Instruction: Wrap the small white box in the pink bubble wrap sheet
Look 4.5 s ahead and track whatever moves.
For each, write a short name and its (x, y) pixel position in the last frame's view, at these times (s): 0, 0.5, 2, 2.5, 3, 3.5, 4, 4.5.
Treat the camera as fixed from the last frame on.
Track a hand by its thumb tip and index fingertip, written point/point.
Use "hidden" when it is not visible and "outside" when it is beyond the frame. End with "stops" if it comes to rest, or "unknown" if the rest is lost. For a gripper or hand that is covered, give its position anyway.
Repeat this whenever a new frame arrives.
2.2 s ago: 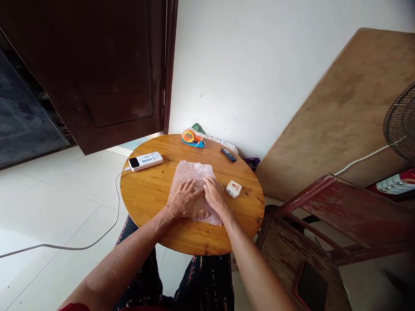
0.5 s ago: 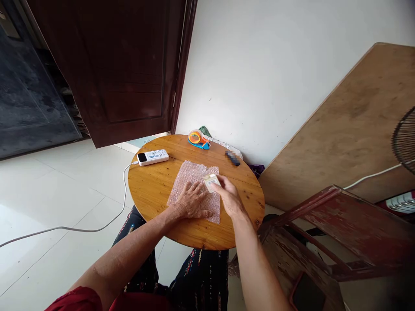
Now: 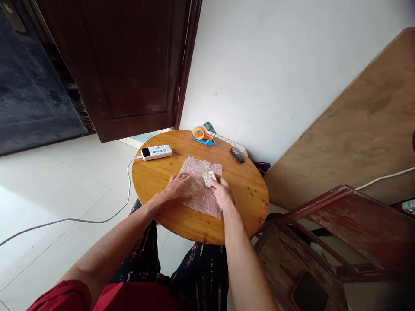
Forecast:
pink bubble wrap sheet: (201, 187) (201, 187) (208, 175) (207, 176) (208, 179) (207, 176) (201, 175) (205, 175)
small white box: (209, 179) (202, 184) (206, 183) (206, 183) (206, 183) hidden hidden hidden
left hand: (193, 194)/(195, 179) (191, 195)/(194, 178) (200, 183)/(197, 180) (201, 181)/(197, 183) (197, 182)/(200, 178) (197, 180)/(195, 174) (184, 180)/(179, 174) (192, 180)/(192, 180)
right hand: (210, 179)/(210, 175) (202, 191)/(202, 177) (209, 184)/(209, 186) (211, 183)/(211, 186) (214, 185)/(215, 186) (204, 188)/(198, 183) (199, 189)/(197, 186) (201, 188)/(196, 182)

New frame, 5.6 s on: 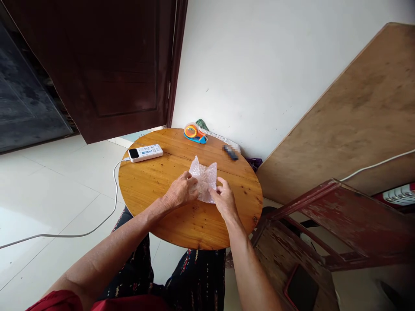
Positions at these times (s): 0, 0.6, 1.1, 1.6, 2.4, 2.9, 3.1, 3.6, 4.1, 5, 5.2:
pink bubble wrap sheet: (204, 181) (200, 175) (200, 175) (199, 181) (200, 176) (201, 179) (200, 178) (201, 176) (201, 181) (199, 191) (197, 188)
left hand: (196, 189)/(197, 185) (198, 189)/(199, 187) (193, 187)/(198, 176) (197, 172)/(198, 177) (196, 184)/(195, 186) (197, 189)/(198, 190) (197, 191)/(198, 190) (197, 191)/(200, 189) (196, 190)/(194, 185) (190, 193)/(198, 185) (192, 187)/(190, 186)
right hand: (209, 187)/(215, 177) (201, 182)/(201, 177) (198, 193)/(194, 177) (198, 196)/(194, 179) (201, 191)/(195, 176) (209, 180)/(210, 179) (201, 176)/(204, 176) (200, 175)/(200, 176) (201, 181)/(199, 181) (201, 191)/(196, 186) (200, 185)/(201, 195)

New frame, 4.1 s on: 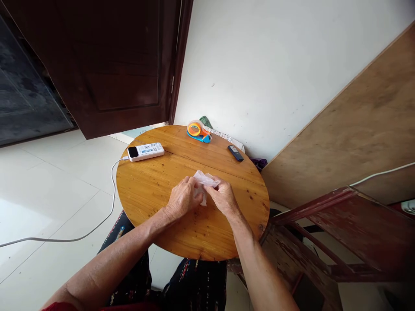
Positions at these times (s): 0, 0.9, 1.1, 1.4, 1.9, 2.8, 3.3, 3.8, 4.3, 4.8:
pink bubble wrap sheet: (204, 184) (201, 195) (199, 191) (199, 190) (200, 188) (200, 184) (200, 185) (199, 187) stops
left hand: (198, 193)/(197, 188) (192, 196)/(200, 187) (194, 190)/(192, 188) (199, 193)/(195, 171) (200, 186)/(196, 168) (196, 192)/(199, 183) stops
right hand: (205, 184)/(202, 184) (204, 195)/(199, 190) (203, 189)/(203, 198) (203, 185)/(200, 188) (202, 179)/(197, 181) (201, 170)/(200, 175) (204, 170)/(202, 174) (203, 178)/(200, 180) (204, 184)/(199, 184) (204, 185)/(200, 187)

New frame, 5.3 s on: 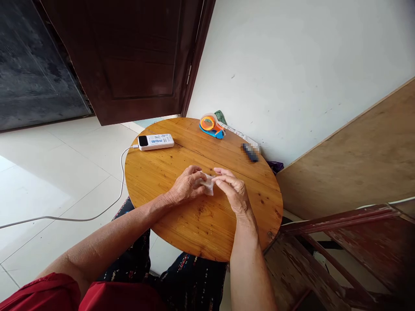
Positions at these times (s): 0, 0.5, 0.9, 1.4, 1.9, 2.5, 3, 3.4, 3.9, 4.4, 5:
left hand: (204, 188)/(206, 181) (204, 188)/(207, 181) (204, 188)/(207, 181) (195, 180)/(199, 173) (197, 182)/(200, 179) (199, 185)/(201, 180) (198, 185)/(202, 180) (201, 185)/(201, 171) (203, 194)/(200, 162) (204, 193)/(207, 162) (200, 181)/(205, 163)
right hand: (215, 181)/(211, 183) (215, 180)/(211, 183) (212, 180)/(209, 183) (212, 185)/(210, 180) (211, 186)/(210, 182) (213, 184)/(210, 181) (211, 180)/(207, 182) (215, 173)/(212, 175) (219, 166)/(216, 168) (228, 146)/(225, 149) (207, 167)/(212, 165)

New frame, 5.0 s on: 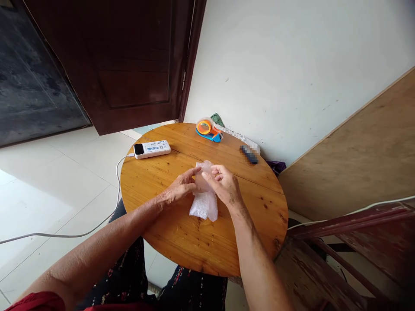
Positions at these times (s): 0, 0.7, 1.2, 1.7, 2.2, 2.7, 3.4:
pink bubble wrap sheet: (204, 194) (208, 191) (211, 185) (209, 185) stops
small white box: (208, 198) (211, 199) (209, 198) (204, 197) (204, 197) (206, 194) (207, 189)
left hand: (198, 188)/(203, 168) (205, 179)/(212, 169) (198, 169)/(202, 162) (199, 171)/(195, 173) (201, 176)/(196, 176) (188, 169)/(186, 169) (197, 168)/(196, 160)
right hand: (204, 173)/(210, 170) (213, 170)/(213, 170) (233, 167)/(228, 173) (215, 174)/(214, 175) (218, 171)/(216, 176) (224, 169)/(223, 174) (228, 170)/(224, 171)

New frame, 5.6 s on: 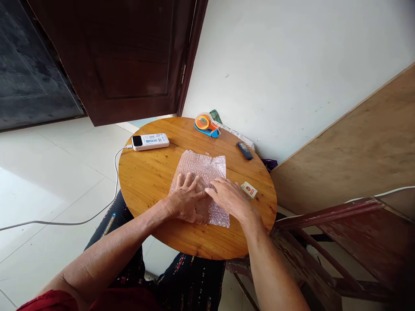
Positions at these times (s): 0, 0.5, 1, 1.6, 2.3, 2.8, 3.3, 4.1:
small white box: (249, 190) (249, 190) (249, 190) (219, 178) (206, 181) (202, 182) stops
left hand: (204, 224)/(210, 191) (197, 203)/(200, 188) (214, 228)/(216, 204) (215, 227)/(217, 205) (192, 204)/(196, 181) (192, 204)/(196, 180) (191, 203)/(196, 179) (181, 195)/(184, 198)
right hand: (207, 188)/(208, 189) (207, 193)/(209, 186) (224, 192)/(219, 184) (217, 186)/(223, 174) (205, 185)/(209, 175) (202, 188)/(205, 175) (202, 189)/(203, 177) (212, 179)/(208, 173)

